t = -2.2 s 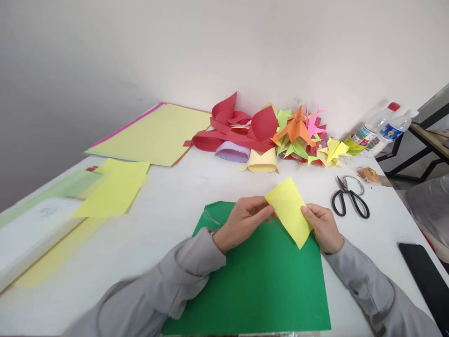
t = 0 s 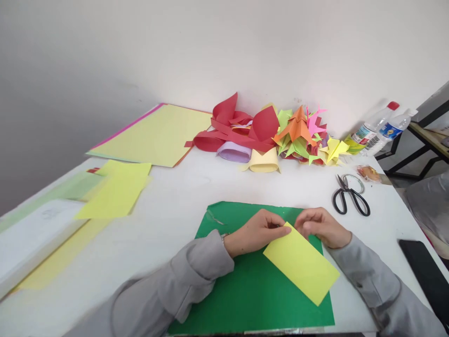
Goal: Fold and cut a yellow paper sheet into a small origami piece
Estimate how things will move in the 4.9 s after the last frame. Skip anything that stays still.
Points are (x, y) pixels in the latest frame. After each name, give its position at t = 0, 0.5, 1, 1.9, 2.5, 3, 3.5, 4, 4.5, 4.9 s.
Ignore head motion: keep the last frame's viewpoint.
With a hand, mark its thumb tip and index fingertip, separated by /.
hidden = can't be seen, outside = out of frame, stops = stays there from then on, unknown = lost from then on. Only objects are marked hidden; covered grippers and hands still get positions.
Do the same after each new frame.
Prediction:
folded yellow paper rectangle: (302, 263) (305, 263) (305, 264) (310, 254) (308, 256) (308, 251) (307, 253) (304, 242) (301, 246) (300, 245)
left hand: (294, 229)/(272, 239) (296, 231)/(285, 242) (296, 231)/(288, 242) (294, 229)/(277, 237) (291, 216)/(275, 230) (295, 244)/(281, 241) (294, 232)/(280, 238) (294, 227)/(285, 229) (287, 216)/(279, 221) (286, 217)/(278, 221)
right hand: (303, 227)/(298, 229) (291, 231)/(303, 231) (294, 224)/(296, 227) (301, 215)/(304, 222) (302, 212)/(306, 218) (301, 213)/(305, 220) (302, 213)/(305, 218) (307, 206)/(310, 213) (305, 209)/(308, 216) (304, 210)/(307, 217)

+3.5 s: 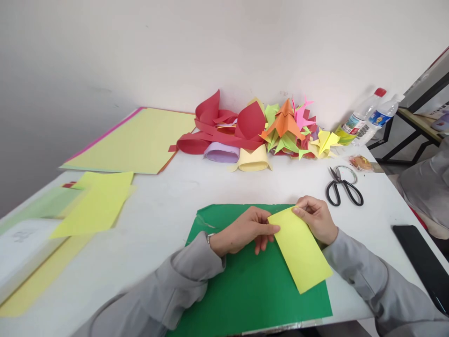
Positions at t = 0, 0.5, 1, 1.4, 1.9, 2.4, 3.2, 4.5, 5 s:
folded yellow paper rectangle: (300, 249) (297, 238) (294, 243) (293, 242) (294, 244) (295, 245) (296, 245) (293, 237) (301, 243)
left hand: (285, 229)/(272, 237) (285, 224)/(277, 227) (278, 214)/(271, 219) (277, 215)/(270, 219) (279, 214)/(270, 217) (277, 211)/(271, 215) (282, 216)/(273, 223) (278, 209)/(266, 221) (284, 231)/(277, 238)
right hand: (293, 209)/(298, 214) (298, 202)/(302, 208) (296, 205)/(300, 212) (295, 206)/(299, 213) (295, 207)/(299, 214) (295, 207)/(299, 214) (294, 208)/(298, 214) (294, 207)/(299, 217) (292, 214)/(298, 221)

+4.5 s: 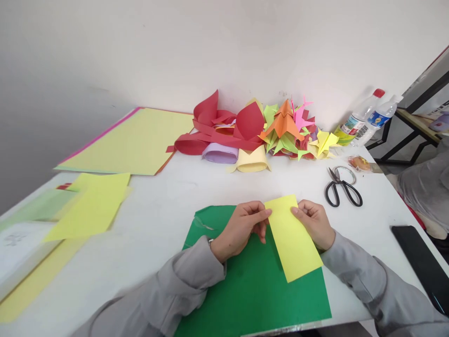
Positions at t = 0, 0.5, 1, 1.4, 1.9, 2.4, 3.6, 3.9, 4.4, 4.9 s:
folded yellow paper rectangle: (293, 238) (300, 244) (280, 189) (289, 195) (283, 201) (282, 201) (270, 194) (273, 192) (280, 190) (286, 174)
left hand: (276, 210)/(265, 222) (283, 232)/(276, 239) (269, 201)/(267, 212) (281, 215)/(277, 219) (284, 222)/(281, 217) (283, 221)/(278, 218) (275, 213)/(267, 209) (275, 214)/(269, 207) (281, 210)/(278, 204) (286, 192)/(283, 186)
right hand: (293, 208)/(298, 218) (291, 215)/(297, 222) (305, 197)/(306, 200) (286, 215)/(288, 226) (280, 218)/(289, 231) (281, 219)/(289, 226) (298, 212)/(299, 201) (294, 209)/(297, 198) (284, 206)/(286, 216) (284, 188)/(286, 190)

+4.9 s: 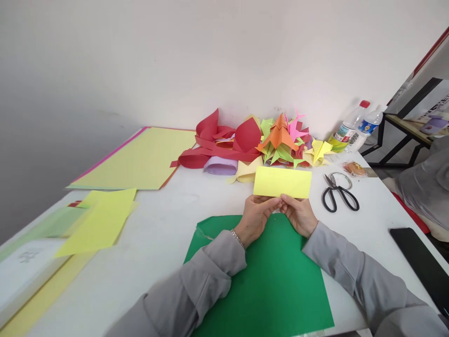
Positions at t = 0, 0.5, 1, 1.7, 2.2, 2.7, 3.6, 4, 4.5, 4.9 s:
folded yellow paper rectangle: (282, 183) (278, 188) (279, 189) (288, 184) (290, 184) (281, 193) (264, 182) (278, 192) (273, 188) (266, 182)
left hand: (283, 199)/(280, 194) (280, 203)/(276, 205) (276, 204)/(271, 205) (266, 198)/(260, 193) (262, 194)/(256, 191) (278, 209)/(274, 204) (266, 196)/(261, 191) (276, 209)/(272, 205) (273, 203)/(268, 203) (268, 197)/(263, 196)
right hand: (281, 196)/(284, 197) (278, 202)/(279, 208) (278, 202)/(283, 209) (287, 198)/(294, 202) (291, 194)/(296, 196) (278, 208)/(282, 213) (288, 196)/(292, 198) (276, 207)/(278, 206) (281, 201)/(287, 208) (291, 190)/(294, 196)

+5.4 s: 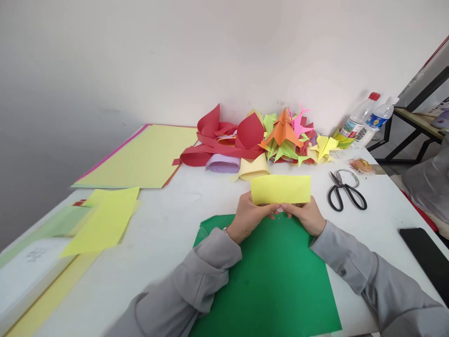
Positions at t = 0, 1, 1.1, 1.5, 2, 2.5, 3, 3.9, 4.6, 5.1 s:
folded yellow paper rectangle: (281, 189) (290, 183) (291, 182) (293, 181) (294, 180) (284, 180) (281, 179) (283, 188) (276, 183) (284, 190)
left hand: (282, 206)/(276, 202) (274, 197)/(268, 186) (272, 195)/(265, 186) (268, 190)/(264, 185) (263, 187)/(262, 184) (272, 191)/(273, 201) (266, 186)/(268, 200) (283, 205)/(278, 211) (274, 196)/(273, 205) (282, 205)/(278, 211)
right hand: (281, 206)/(283, 208) (288, 197)/(293, 204) (289, 195)/(293, 202) (289, 194)/(294, 199) (291, 193)/(293, 193) (293, 191)/(291, 204) (306, 183)/(299, 197) (285, 201)/(290, 209) (294, 192)/(292, 203) (283, 205)/(285, 204)

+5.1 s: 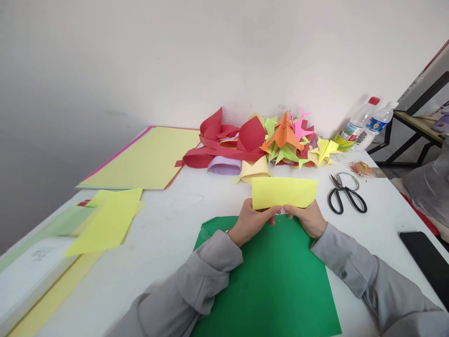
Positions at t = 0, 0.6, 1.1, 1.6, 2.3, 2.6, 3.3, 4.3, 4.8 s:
folded yellow paper rectangle: (284, 193) (273, 184) (271, 183) (282, 188) (281, 195) (281, 194) (280, 191) (291, 181) (292, 179)
left hand: (283, 208)/(279, 214) (272, 199)/(268, 205) (272, 198)/(268, 202) (280, 205)/(279, 205) (285, 212)/(277, 208) (285, 209)/(277, 204) (282, 206)/(274, 200) (268, 195)/(261, 180) (266, 193)/(261, 180)
right hand: (284, 207)/(286, 206) (295, 198)/(301, 202) (300, 194)/(305, 199) (288, 201)/(292, 209) (282, 210)/(287, 213) (282, 210)/(285, 210) (284, 207)/(291, 214) (293, 196)/(298, 195) (295, 193)/(297, 197)

